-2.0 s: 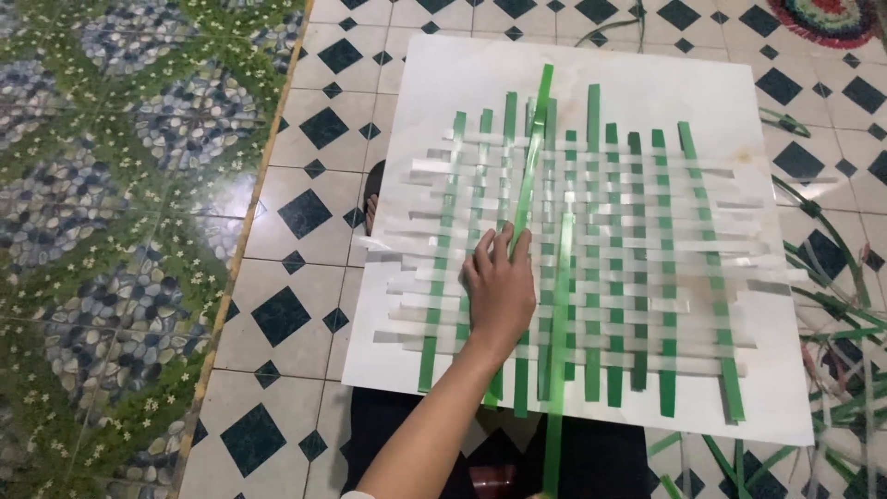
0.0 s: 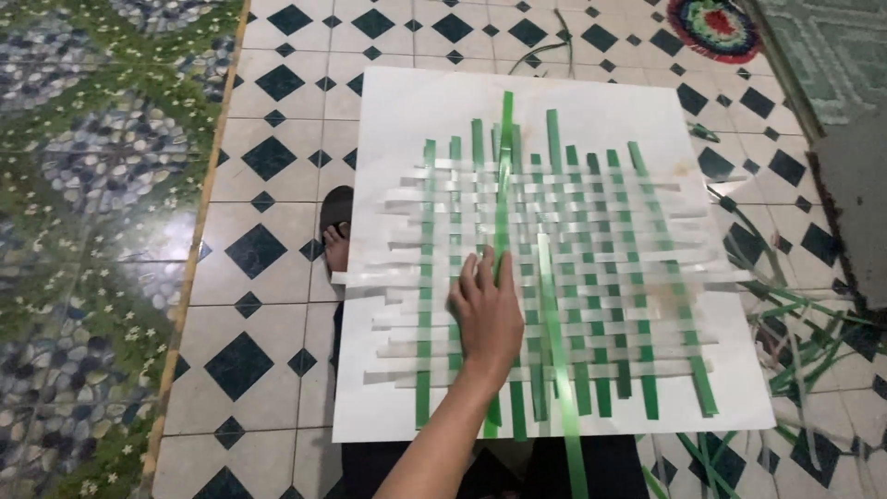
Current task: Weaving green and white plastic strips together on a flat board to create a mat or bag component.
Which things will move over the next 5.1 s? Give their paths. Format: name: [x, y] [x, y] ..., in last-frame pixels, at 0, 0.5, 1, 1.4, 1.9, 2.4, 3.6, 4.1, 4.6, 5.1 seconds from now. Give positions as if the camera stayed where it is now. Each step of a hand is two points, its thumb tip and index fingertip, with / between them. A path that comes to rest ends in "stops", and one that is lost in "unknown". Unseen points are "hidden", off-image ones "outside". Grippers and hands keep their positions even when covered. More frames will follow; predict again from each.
light green plastic strip: [500, 243] [500, 243] [500, 243] [500, 243] [500, 254] [505, 218] [516, 227] [496, 247] [503, 238] [521, 244]
light green plastic strip: hidden hidden [587, 321] [596, 258] [569, 262] [581, 230] [527, 267] [541, 271] [574, 246] [546, 259]
left hand: [501, 298]/[506, 258] [506, 311]/[500, 255] [498, 298]/[509, 250] [497, 289]/[508, 252] [507, 285]/[499, 251] [502, 283]/[495, 251] [523, 288]/[500, 247] [502, 276]/[491, 249] [520, 278]/[502, 260] [527, 284]/[521, 262]

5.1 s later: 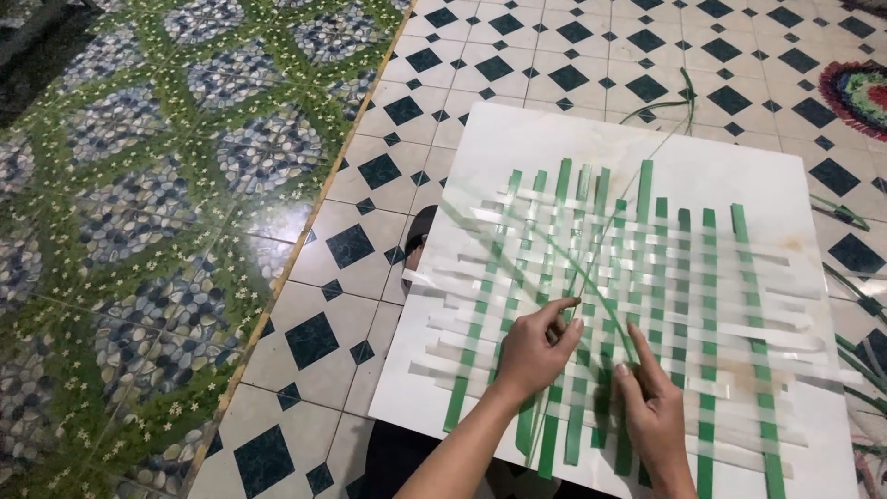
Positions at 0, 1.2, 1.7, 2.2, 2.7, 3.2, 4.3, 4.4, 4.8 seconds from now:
light green plastic strip: [583, 284] [570, 277] stops
light green plastic strip: [607, 305] [625, 310] [631, 315] [627, 311] [643, 307] [645, 314] [630, 312] [637, 315] [653, 315]
left hand: [580, 322]/[580, 302] [568, 317]/[563, 282] stops
right hand: [622, 368]/[633, 321] [641, 366]/[640, 334] [651, 363]/[650, 333] [650, 364]/[646, 336] [657, 363]/[654, 334] [665, 363]/[663, 335] [650, 365]/[643, 339] [662, 362]/[655, 337] [667, 363]/[665, 337]

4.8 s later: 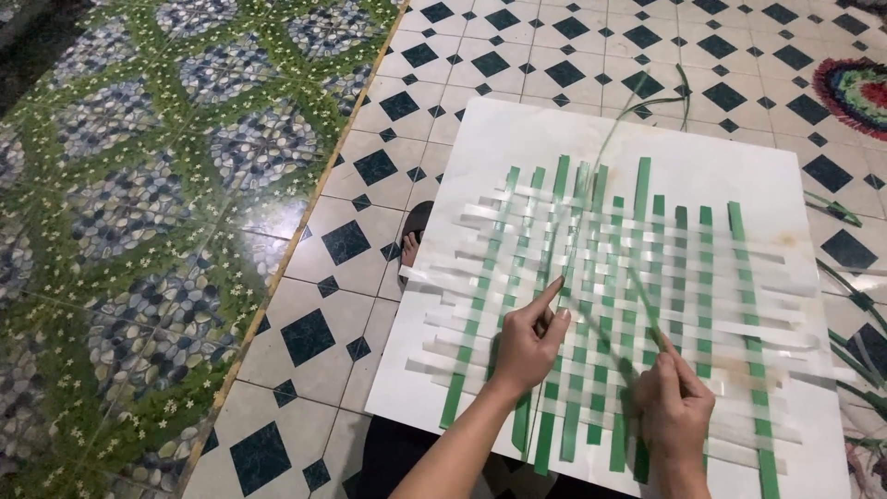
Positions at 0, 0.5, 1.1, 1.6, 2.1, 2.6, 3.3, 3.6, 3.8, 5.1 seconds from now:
light green plastic strip: [649, 310] [628, 312] [631, 309] [631, 308] [645, 312] [632, 311] [649, 310] [650, 306] [626, 312] [639, 305]
right hand: [662, 357]/[661, 332] [652, 359]/[647, 334] [654, 358]/[647, 333] [645, 361]/[642, 334] [661, 363]/[665, 333] [652, 362]/[647, 333] [662, 365]/[664, 331] [663, 365]/[661, 333] [651, 366]/[644, 336] [663, 365]/[658, 333]

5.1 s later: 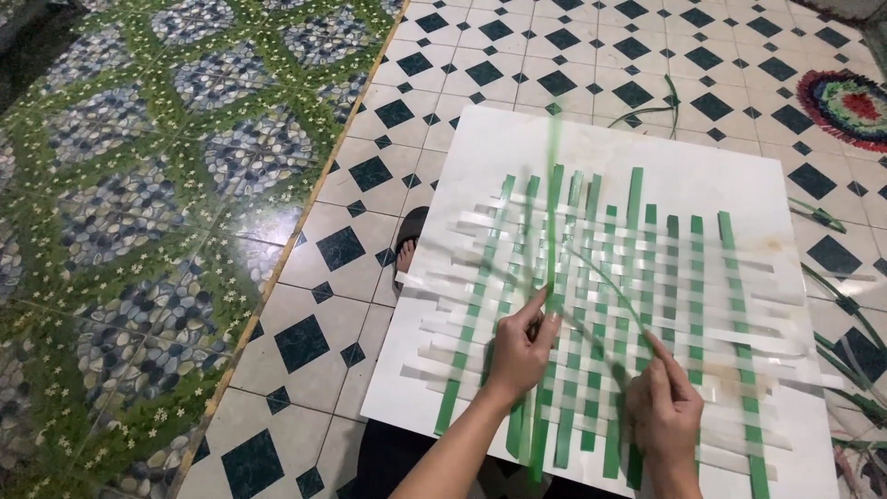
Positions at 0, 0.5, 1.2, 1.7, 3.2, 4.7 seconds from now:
light green plastic strip: [631, 308] [636, 307] [607, 314] [627, 309] [624, 312] [614, 316]
right hand: [654, 367]/[649, 335] [649, 365]/[647, 335] [635, 368]/[622, 339] [639, 367]/[636, 336] stops

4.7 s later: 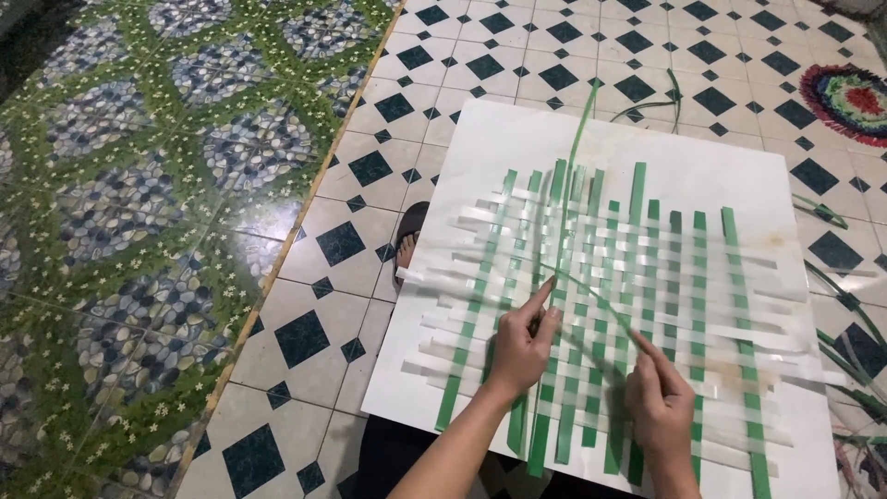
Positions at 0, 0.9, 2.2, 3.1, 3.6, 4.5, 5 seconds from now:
right hand: [641, 360]/[633, 333] [648, 360]/[642, 333] [622, 368]/[628, 330] [619, 364]/[619, 332] [619, 368]/[623, 332] [634, 361]/[636, 330] [632, 365]/[629, 335]

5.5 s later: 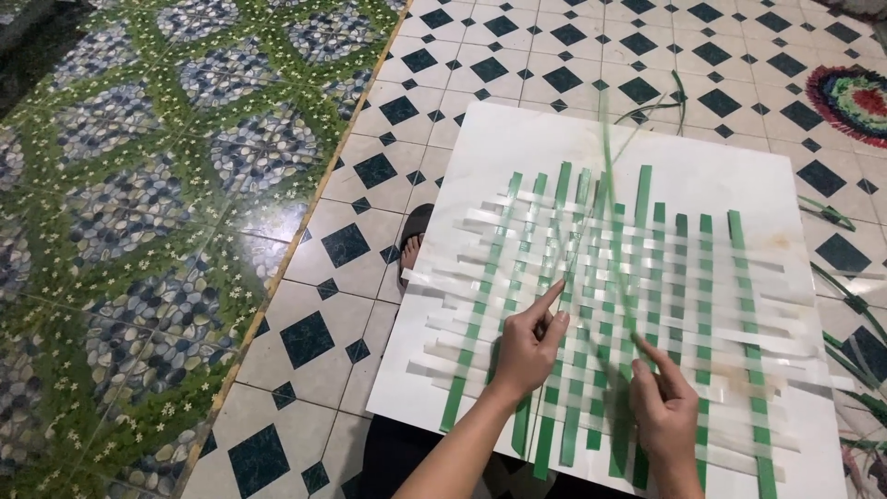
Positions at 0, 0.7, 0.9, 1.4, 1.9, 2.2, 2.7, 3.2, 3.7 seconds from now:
light green plastic strip: [628, 308] [619, 316] [632, 315] [615, 318] [642, 312] [637, 315] [617, 315] [625, 313] [614, 319]

